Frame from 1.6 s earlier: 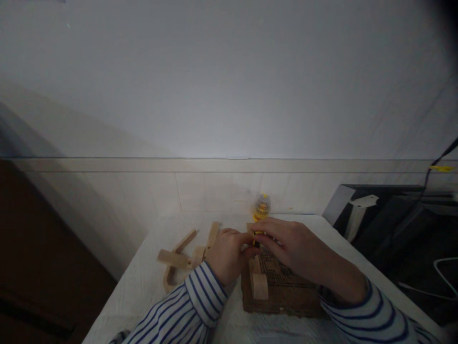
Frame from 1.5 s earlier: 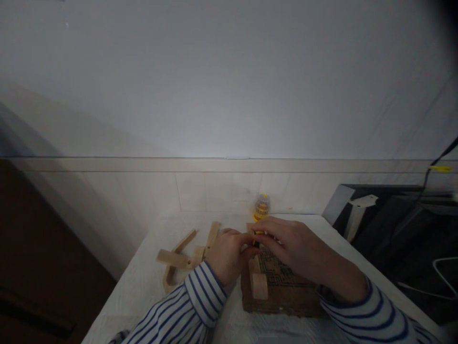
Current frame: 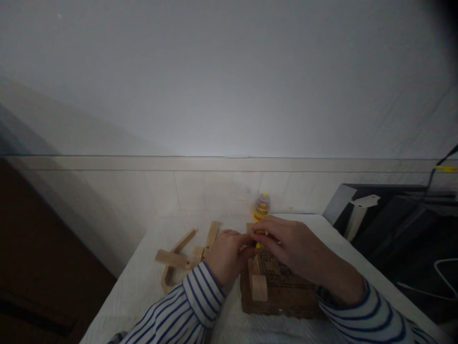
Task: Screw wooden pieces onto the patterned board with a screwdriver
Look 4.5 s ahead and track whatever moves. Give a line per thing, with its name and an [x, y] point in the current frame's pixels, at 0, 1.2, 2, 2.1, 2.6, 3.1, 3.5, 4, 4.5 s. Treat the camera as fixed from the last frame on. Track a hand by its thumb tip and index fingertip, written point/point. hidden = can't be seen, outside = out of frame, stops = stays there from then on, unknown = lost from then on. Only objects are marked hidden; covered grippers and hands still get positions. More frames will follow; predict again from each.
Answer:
yellow and black screwdriver: [259, 239] [260, 239] [269, 239] stops
left hand: [256, 251]/[258, 247] [244, 260]/[252, 251] [249, 267]/[255, 249] [252, 276]/[255, 247] [261, 329]/[254, 245] [268, 328]/[263, 250] [265, 325]/[258, 248] [269, 324]/[257, 245] [269, 334]/[262, 249]
right hand: [257, 237]/[251, 235] [258, 244]/[247, 232] [268, 244]/[260, 240] [268, 242]/[262, 239] [271, 238]/[259, 234] [270, 239]/[259, 233] [270, 239]/[261, 238] stops

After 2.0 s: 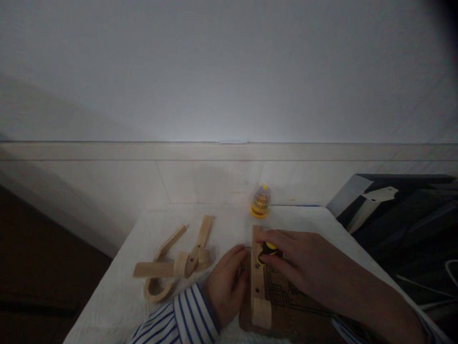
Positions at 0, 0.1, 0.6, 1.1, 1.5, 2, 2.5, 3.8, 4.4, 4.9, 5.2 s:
left hand: [242, 273]/[251, 252] [245, 283]/[250, 251] outside/[250, 248] outside/[259, 256] outside/[254, 254] outside/[252, 251] outside/[258, 255] unknown
right hand: [265, 257]/[257, 251] [266, 254]/[258, 249] [270, 250]/[256, 243] [268, 250]/[255, 240] [269, 250]/[257, 247] [269, 249]/[255, 244] [268, 249]/[256, 245] [269, 251]/[253, 243] [268, 252]/[253, 242] stops

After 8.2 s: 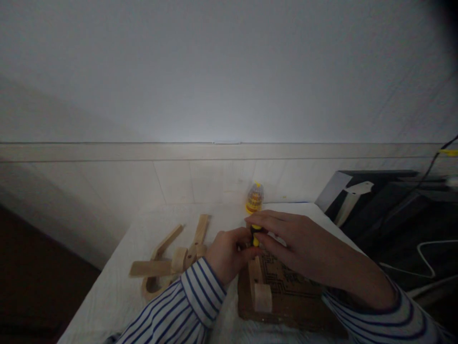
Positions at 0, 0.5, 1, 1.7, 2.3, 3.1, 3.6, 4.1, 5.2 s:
left hand: [261, 250]/[256, 247] [258, 251]/[260, 248] [259, 250]/[256, 246] [259, 251]/[261, 247] [260, 251]/[258, 244] [259, 248]/[260, 246] [259, 249]/[259, 242] [257, 246]/[259, 242] [277, 322]/[260, 293]
right hand: [260, 236]/[244, 224] [256, 236]/[247, 231] [255, 238]/[245, 231] [257, 237]/[248, 235] [254, 236]/[246, 231] [257, 237]/[249, 234] [254, 236]/[249, 235] [259, 235]/[246, 227] [256, 232]/[248, 227]

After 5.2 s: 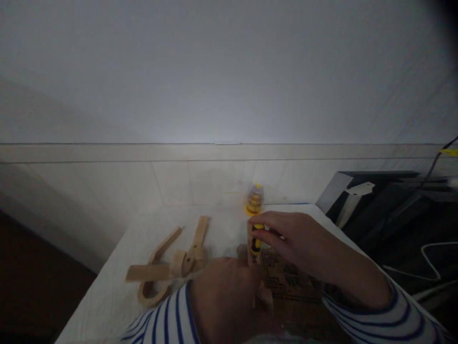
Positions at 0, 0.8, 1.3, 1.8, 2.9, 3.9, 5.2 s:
left hand: [279, 330]/[261, 298] [263, 320]/[257, 310] [266, 328]/[259, 308] [252, 257]/[248, 242] [257, 248]/[255, 246] [258, 248]/[260, 246] [260, 249]/[260, 246]
right hand: [256, 234]/[248, 229] [254, 233]/[246, 227] [254, 233]/[246, 227] [253, 235]/[245, 231] [266, 239]/[252, 243] [259, 235]/[254, 237] [263, 237]/[253, 240]

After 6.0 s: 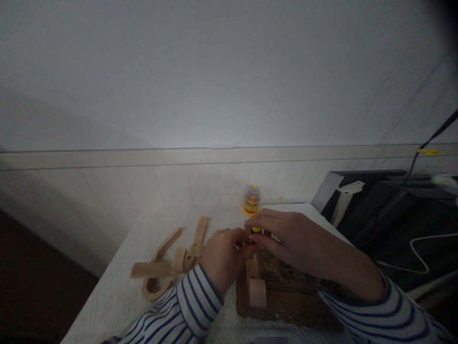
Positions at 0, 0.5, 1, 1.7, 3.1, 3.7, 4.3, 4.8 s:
right hand: [254, 238]/[249, 238] [255, 234]/[249, 238] [253, 235]/[252, 237] [258, 234]/[252, 238] [257, 234]/[245, 228] [254, 234]/[251, 234] [251, 236]/[249, 236] [252, 236]/[250, 242]

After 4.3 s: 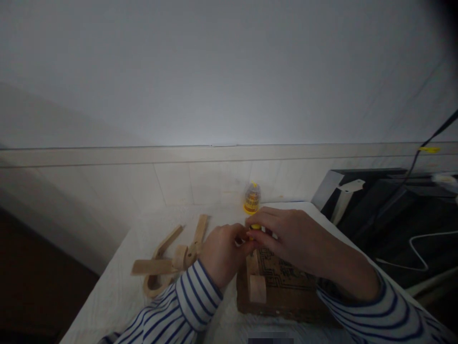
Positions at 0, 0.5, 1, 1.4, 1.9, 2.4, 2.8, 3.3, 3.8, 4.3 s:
left hand: [254, 241]/[250, 242] [257, 244]/[253, 244] [256, 243]/[257, 243] [253, 240]/[251, 242] [257, 244]/[255, 245] [258, 244]/[261, 244] [257, 241]/[251, 244] [256, 241]/[251, 243] [257, 242]/[256, 245] [257, 244]/[252, 242]
right hand: [252, 233]/[250, 233] [253, 233]/[251, 239] [251, 233]/[254, 235] [249, 235]/[244, 225] [259, 231]/[252, 235] [257, 231]/[255, 233] [256, 232]/[254, 235] [256, 232]/[249, 234] [253, 231]/[252, 234] [252, 231]/[255, 231]

